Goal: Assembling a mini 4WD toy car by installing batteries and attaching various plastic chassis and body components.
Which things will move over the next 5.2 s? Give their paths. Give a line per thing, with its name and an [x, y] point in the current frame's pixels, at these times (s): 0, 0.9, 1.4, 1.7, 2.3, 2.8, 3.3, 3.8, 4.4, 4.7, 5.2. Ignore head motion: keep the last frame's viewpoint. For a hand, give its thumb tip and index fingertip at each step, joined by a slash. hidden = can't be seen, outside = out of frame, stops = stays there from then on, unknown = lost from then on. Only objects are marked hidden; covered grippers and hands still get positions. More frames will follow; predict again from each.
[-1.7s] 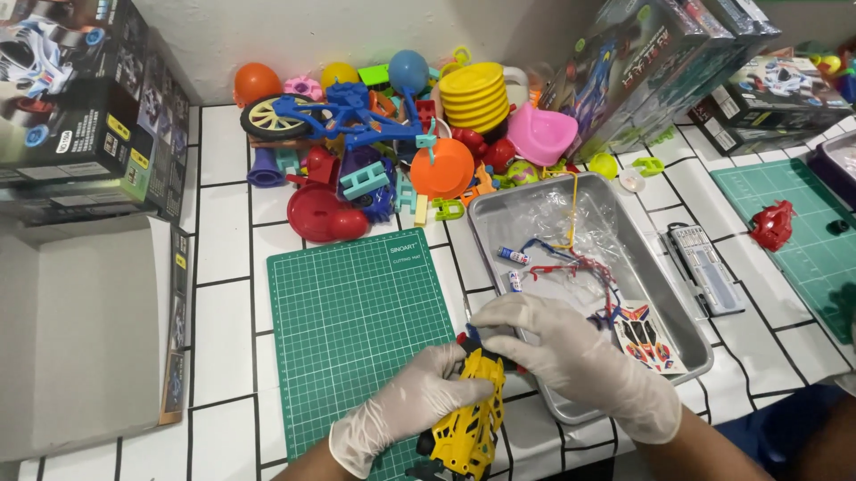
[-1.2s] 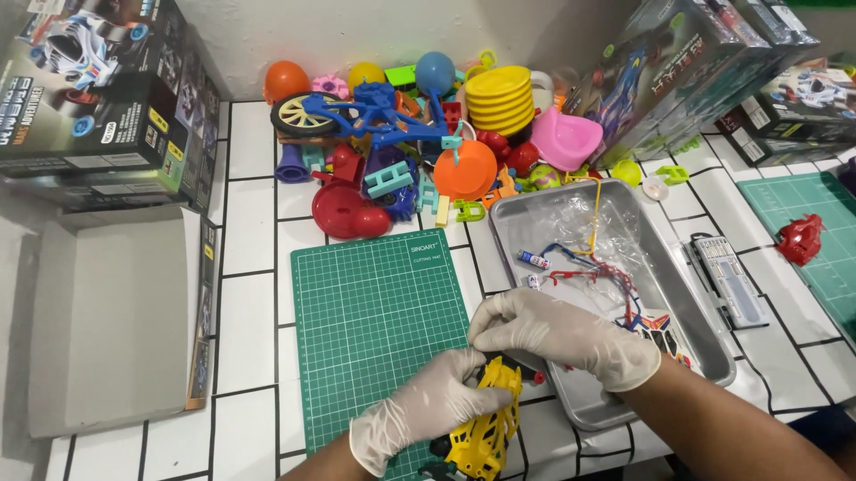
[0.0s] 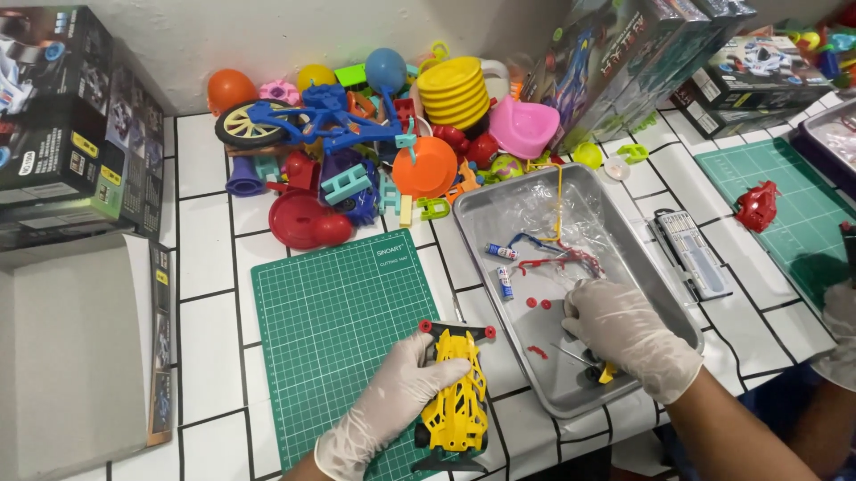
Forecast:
yellow and black mini 4WD toy car: [455, 397] [477, 442] [479, 449] [478, 448] [478, 445] [480, 446] [480, 446] [478, 445] [477, 445] [478, 444] [467, 433]
left hand: [468, 363]/[467, 349] [489, 415]/[499, 408] [493, 426]/[507, 423] [493, 423]/[506, 426] [491, 419]/[496, 424] [496, 421]/[491, 415] [491, 424]/[489, 375] [493, 418]/[490, 386] [490, 422]/[486, 378] [490, 422]/[488, 379] [479, 409]/[491, 391]
right hand: [569, 321]/[582, 331] [525, 375]/[524, 377] [513, 376]/[517, 381] [511, 374]/[510, 375] [504, 366]/[509, 370] [504, 361]/[504, 369] [503, 364]/[501, 370] [502, 368]/[499, 359] [515, 365]/[501, 361] [515, 363]/[498, 357] [541, 352]/[536, 337]

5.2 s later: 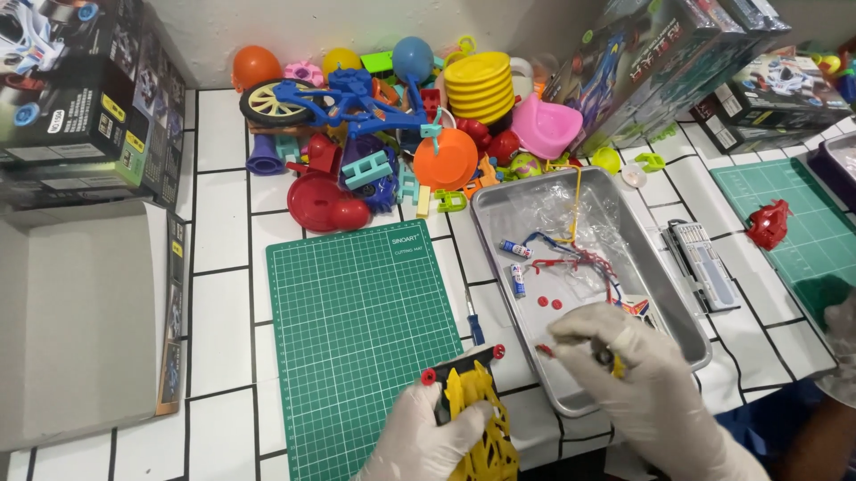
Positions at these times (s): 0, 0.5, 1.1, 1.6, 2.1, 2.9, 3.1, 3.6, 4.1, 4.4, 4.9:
yellow and black mini 4WD toy car: [477, 426] [465, 408] [465, 414] [467, 418] [473, 424] [514, 443] [517, 451] [515, 453] [516, 451] [513, 446] [499, 444]
left hand: [492, 403]/[503, 386] [474, 374]/[478, 373] [479, 381]/[480, 364] [480, 383]/[483, 363] [487, 389]/[488, 373] [537, 426]/[537, 385] [536, 434]/[536, 385] [542, 435]/[528, 384] [526, 438]/[527, 373] [525, 436]/[524, 392] [518, 420]/[521, 392]
right hand: [558, 351]/[553, 336] [573, 348]/[571, 343] [565, 343]/[567, 342] [561, 344]/[567, 347] [557, 343]/[565, 344] [533, 379]/[531, 381] [511, 380]/[512, 384] [501, 382]/[513, 372] [505, 377]/[507, 364] [491, 381]/[513, 386] [484, 361]/[474, 360]

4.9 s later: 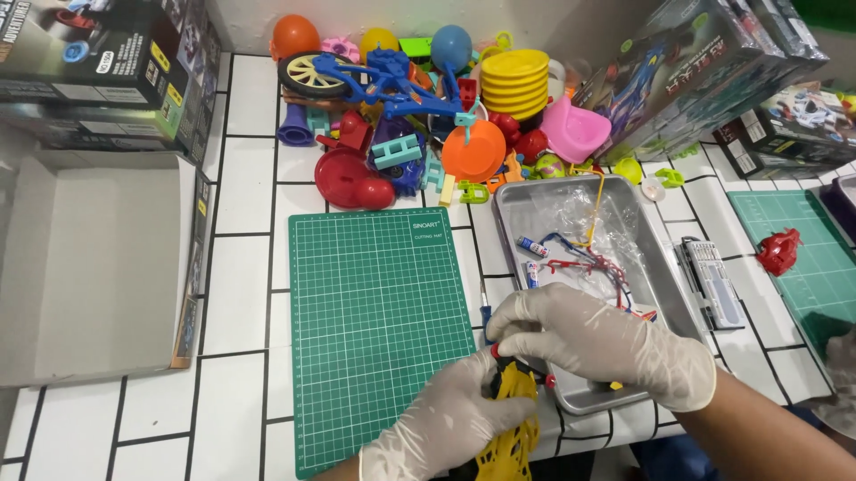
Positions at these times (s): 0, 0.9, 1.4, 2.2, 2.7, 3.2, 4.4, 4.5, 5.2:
yellow and black mini 4WD toy car: [510, 428] [499, 422] [494, 414] [487, 415] [491, 416] [493, 417] [492, 419] [491, 420] [485, 413]
left hand: [532, 406]/[534, 381] [524, 393]/[529, 373] [519, 388]/[528, 367] [512, 390]/[511, 385] [516, 391]/[515, 381] [517, 392]/[523, 373] [520, 389]/[517, 373] [519, 390]/[514, 375] [511, 381]/[508, 360]
right hand: [500, 347]/[488, 347] [490, 338]/[489, 347] [486, 328]/[471, 327] [477, 335]/[472, 335] [490, 339]/[490, 339] [491, 338]/[491, 338] [491, 335]/[482, 337] [488, 334]/[485, 340] [502, 326]/[493, 333]

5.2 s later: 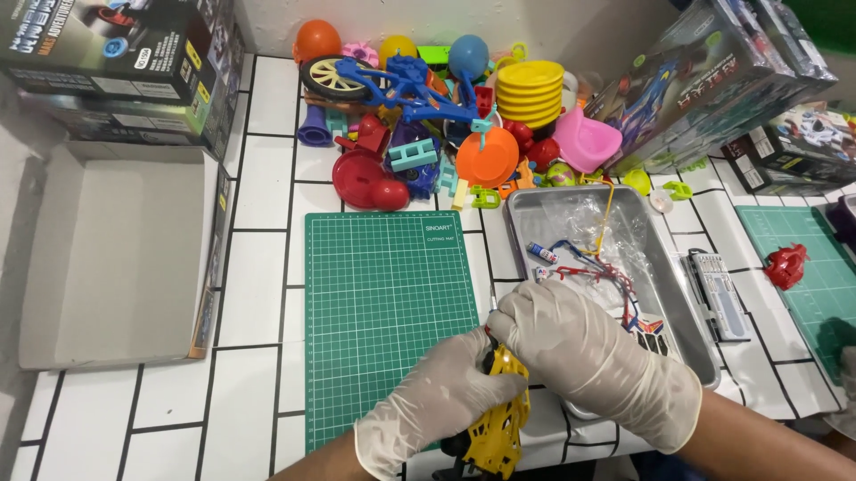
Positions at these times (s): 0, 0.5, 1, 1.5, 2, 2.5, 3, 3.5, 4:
yellow and black mini 4WD toy car: [498, 412] [468, 378] [430, 370] [457, 392] [472, 400] stops
blue-handled screwdriver: [494, 303] [494, 303] [498, 317] [577, 305] [582, 317] [579, 320] [563, 315] [545, 324] [535, 329]
left hand: [524, 379]/[521, 360] [489, 346]/[483, 347] [438, 332]/[452, 326] [461, 360]/[459, 347] [486, 373]/[486, 314] [487, 368]/[487, 311] [483, 367]/[476, 307] [491, 380]/[478, 308] [484, 375]/[472, 306]
right hand: [515, 327]/[507, 333] [537, 285]/[524, 276] [503, 343]/[497, 342] [588, 320]/[601, 296] [578, 343]/[600, 318] [582, 344]/[590, 322] [562, 342]/[582, 323] [541, 342]/[549, 324] [532, 341]/[549, 330]

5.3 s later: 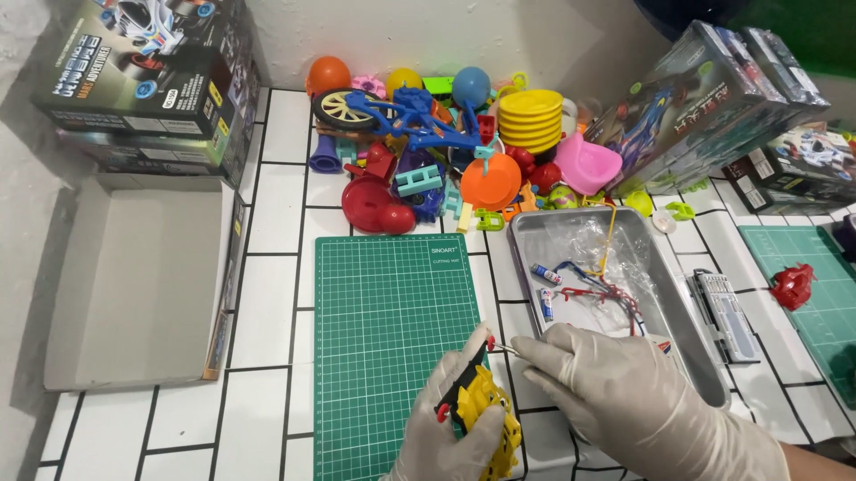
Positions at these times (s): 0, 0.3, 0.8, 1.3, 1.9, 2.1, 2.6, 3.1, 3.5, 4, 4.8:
yellow and black mini 4WD toy car: [486, 421] [489, 424] [487, 422] [487, 421] [470, 412] [463, 422] [475, 431] [479, 436] [479, 437] [484, 442] [487, 440]
blue-handled screwdriver: [522, 354] [532, 357] [518, 349] [509, 345] [566, 354] [568, 369] [507, 384] [509, 389] [505, 389] [497, 388] [498, 385]
left hand: [500, 402]/[477, 326] [505, 406]/[483, 330] [499, 404]/[477, 326] [501, 404]/[480, 327] [481, 392]/[488, 339] [478, 393]/[480, 352] [478, 383]/[496, 365] [480, 386]/[502, 370] [483, 384]/[504, 382] [487, 395]/[508, 395] [488, 391]/[510, 379]
right hand: [532, 376]/[522, 344] [536, 366]/[519, 347] [539, 368]/[523, 339] [543, 376]/[516, 341] [559, 371]/[538, 340] [567, 378]/[543, 346] [525, 396]/[508, 366] [527, 395]/[511, 376] [525, 400]/[510, 379] [527, 396]/[509, 374] [520, 401]/[498, 366]

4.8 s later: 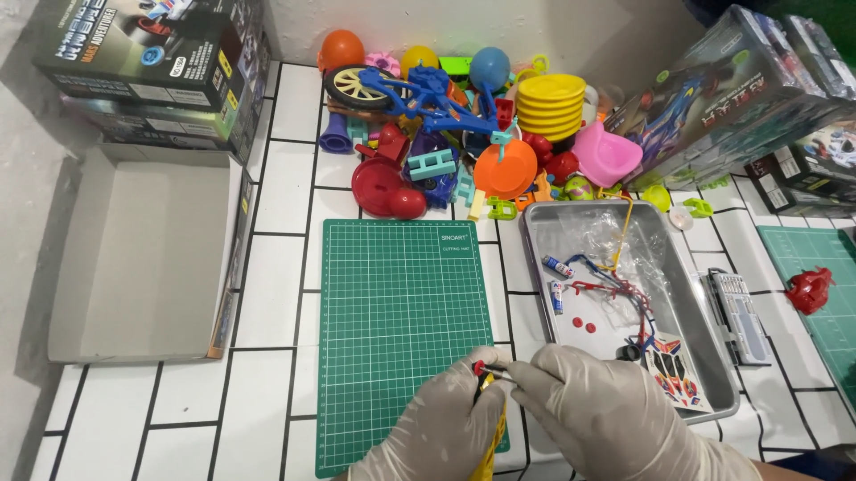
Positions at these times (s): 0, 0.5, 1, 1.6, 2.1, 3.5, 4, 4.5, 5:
yellow and black mini 4WD toy car: [492, 432] [490, 434] [492, 431] [494, 431] [488, 413] [505, 441] [493, 429] [441, 355] [431, 306]
blue-handled screwdriver: [506, 377] [501, 377] [523, 386] [529, 385] [537, 370] [534, 384] [547, 363] [565, 364] [692, 348]
left hand: [495, 382]/[518, 371] [493, 382]/[512, 383] [501, 377]/[521, 380] [498, 378]/[518, 375] [500, 374]/[517, 368] [520, 414]/[520, 427] [508, 387]/[521, 383] [451, 321]/[451, 319] [424, 265]/[433, 262]
right hand: [527, 393]/[507, 357] [521, 389]/[499, 358] [512, 394]/[500, 364] [508, 395]/[505, 376] [508, 372]/[519, 401] [503, 386]/[489, 373] [543, 371]/[501, 344] [555, 379]/[542, 346] [690, 363]/[691, 333]

